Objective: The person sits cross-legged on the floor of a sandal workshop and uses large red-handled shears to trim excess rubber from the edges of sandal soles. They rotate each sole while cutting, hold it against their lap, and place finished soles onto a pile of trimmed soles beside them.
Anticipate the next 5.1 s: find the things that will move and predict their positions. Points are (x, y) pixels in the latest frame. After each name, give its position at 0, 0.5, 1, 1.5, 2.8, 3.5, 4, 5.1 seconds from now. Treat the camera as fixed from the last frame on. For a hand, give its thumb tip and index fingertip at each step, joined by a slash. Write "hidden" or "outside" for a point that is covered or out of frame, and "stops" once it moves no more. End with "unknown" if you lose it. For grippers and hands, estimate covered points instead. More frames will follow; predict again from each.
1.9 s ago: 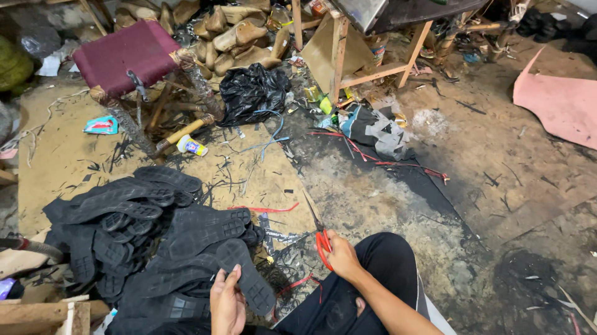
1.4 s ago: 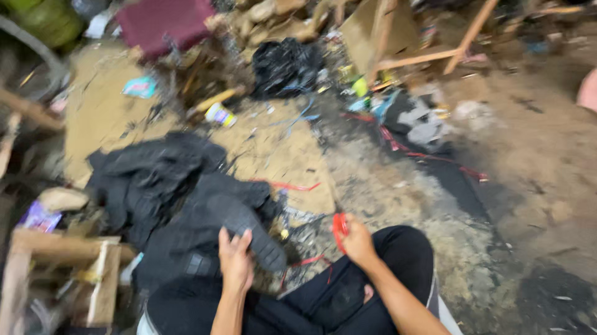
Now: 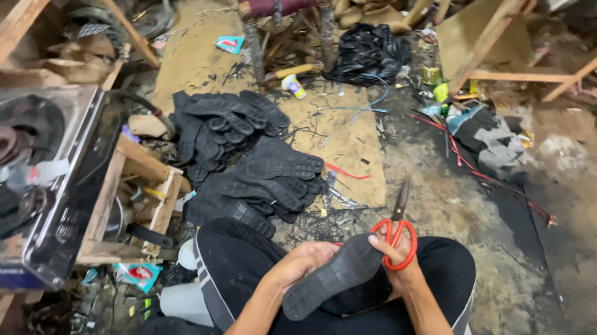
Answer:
red-handled shears: (397, 219) (390, 258) (381, 270) (381, 270) (396, 232) (490, 304) (479, 287) (505, 317)
black rubber sole with grid pattern: (334, 275) (311, 221) (303, 229) (301, 229) outside hidden hidden hidden
black rubber sole with fine tread: hidden hidden hidden hidden (278, 164) (278, 164) (278, 156) (296, 208)
left hand: (329, 247)/(344, 247) (314, 232)/(306, 210) (304, 238)/(295, 213) (302, 237)/(295, 214) (154, 329)/(147, 313) (271, 167)/(273, 150) (304, 178)/(314, 150) (289, 162)/(298, 156)
right hand: (373, 227)/(381, 220) (374, 270)/(389, 266) (382, 294)/(400, 273) (383, 292)/(403, 272) (386, 227)/(378, 233) (491, 298)/(468, 287) (474, 274)/(456, 266) (505, 327)/(462, 298)

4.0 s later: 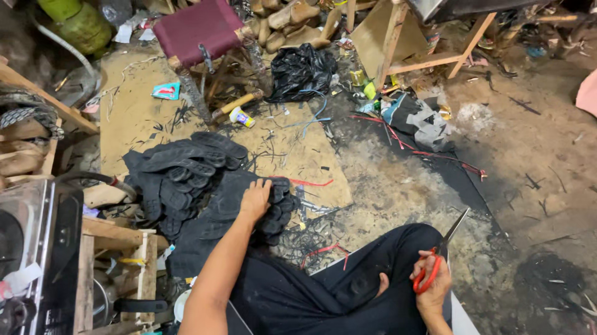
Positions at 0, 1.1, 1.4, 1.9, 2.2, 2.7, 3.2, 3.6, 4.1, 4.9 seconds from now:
red-handled shears: (440, 249) (461, 268) (406, 243) (376, 230) (369, 222) (371, 230) (376, 258) (378, 247) (367, 251) (360, 247)
black rubber sole with fine tread: (244, 189) (275, 233) (289, 238) (308, 222) (314, 201) (323, 229) (324, 231) (325, 229) (312, 236) (318, 246)
left hand: (275, 202)/(276, 174) (256, 194)/(262, 187) (270, 198)/(276, 192) (301, 208)/(299, 195) (303, 192)/(301, 179) (307, 211)/(304, 197) (289, 203)/(288, 194) (319, 219)/(307, 193) (307, 223)/(295, 198) (316, 233)/(304, 222)
right hand: (434, 241)/(420, 238) (462, 277)/(429, 264) (406, 254)/(385, 253) (371, 243)/(366, 241) (363, 236)/(366, 229) (366, 252)/(374, 227) (360, 280)/(358, 246) (377, 261)/(368, 253) (372, 280)/(375, 246) (365, 271)/(369, 242)

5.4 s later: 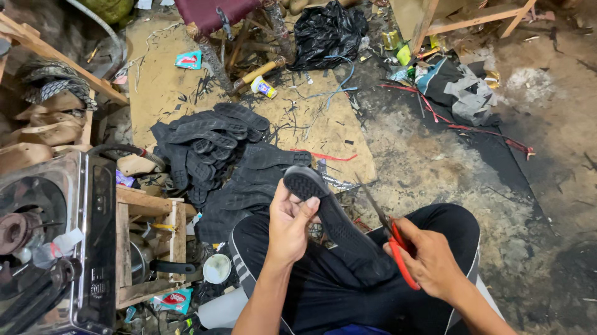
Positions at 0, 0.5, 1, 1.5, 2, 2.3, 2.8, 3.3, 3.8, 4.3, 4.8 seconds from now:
red-handled shears: (388, 229) (375, 225) (379, 220) (374, 217) (387, 223) (392, 227) (397, 229) (401, 228) (407, 220) (395, 228) (381, 228)
black rubber sole with fine tread: (340, 226) (347, 235) (347, 229) (346, 230) (333, 212) (330, 207) (327, 206) (328, 202) (333, 205) (300, 183) (291, 178)
left hand: (316, 198)/(309, 182) (332, 210)/(328, 191) (326, 202)/(322, 188) (334, 209)/(332, 193) (329, 204)/(333, 189) (325, 203)/(332, 189) (321, 203)/(332, 191) (317, 203)/(332, 187) (325, 207)/(332, 190) (326, 206)/(319, 182) (329, 202)/(301, 172)
right hand: (385, 249)/(392, 232) (375, 250)/(389, 224) (370, 258)/(392, 214) (365, 258)/(391, 216) (382, 259)/(406, 225) (391, 263)/(414, 229) (398, 266)/(418, 230) (410, 266)/(424, 227) (421, 250)/(429, 229) (390, 244)/(394, 256) (367, 262)/(395, 220)

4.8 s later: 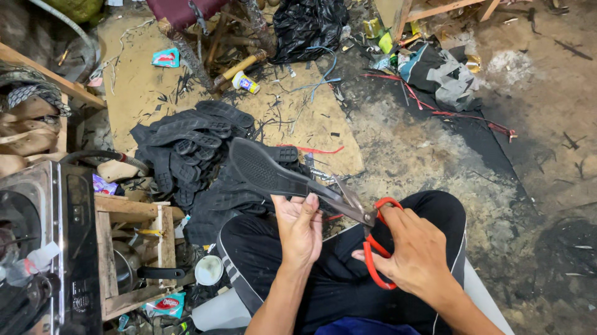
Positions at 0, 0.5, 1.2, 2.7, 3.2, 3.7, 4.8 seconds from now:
red-handled shears: (368, 220) (366, 221) (376, 229) (380, 225) (360, 220) (364, 222) (390, 226)
black rubber sole with fine tread: (275, 175) (268, 163) (288, 171) (316, 202) (323, 209) (322, 210) (318, 216)
left hand: (315, 197)/(286, 169) (313, 195)/(285, 162) (303, 191)/(299, 174) (300, 187)/(297, 175) (312, 195)/(307, 183) (311, 197)/(307, 184) (324, 216)/(323, 201)
right hand: (356, 255)/(382, 212) (358, 259)/(380, 219) (378, 255)/(384, 233) (369, 252)/(388, 223) (351, 257)/(376, 217) (361, 258)/(379, 221) (399, 267)/(406, 213)

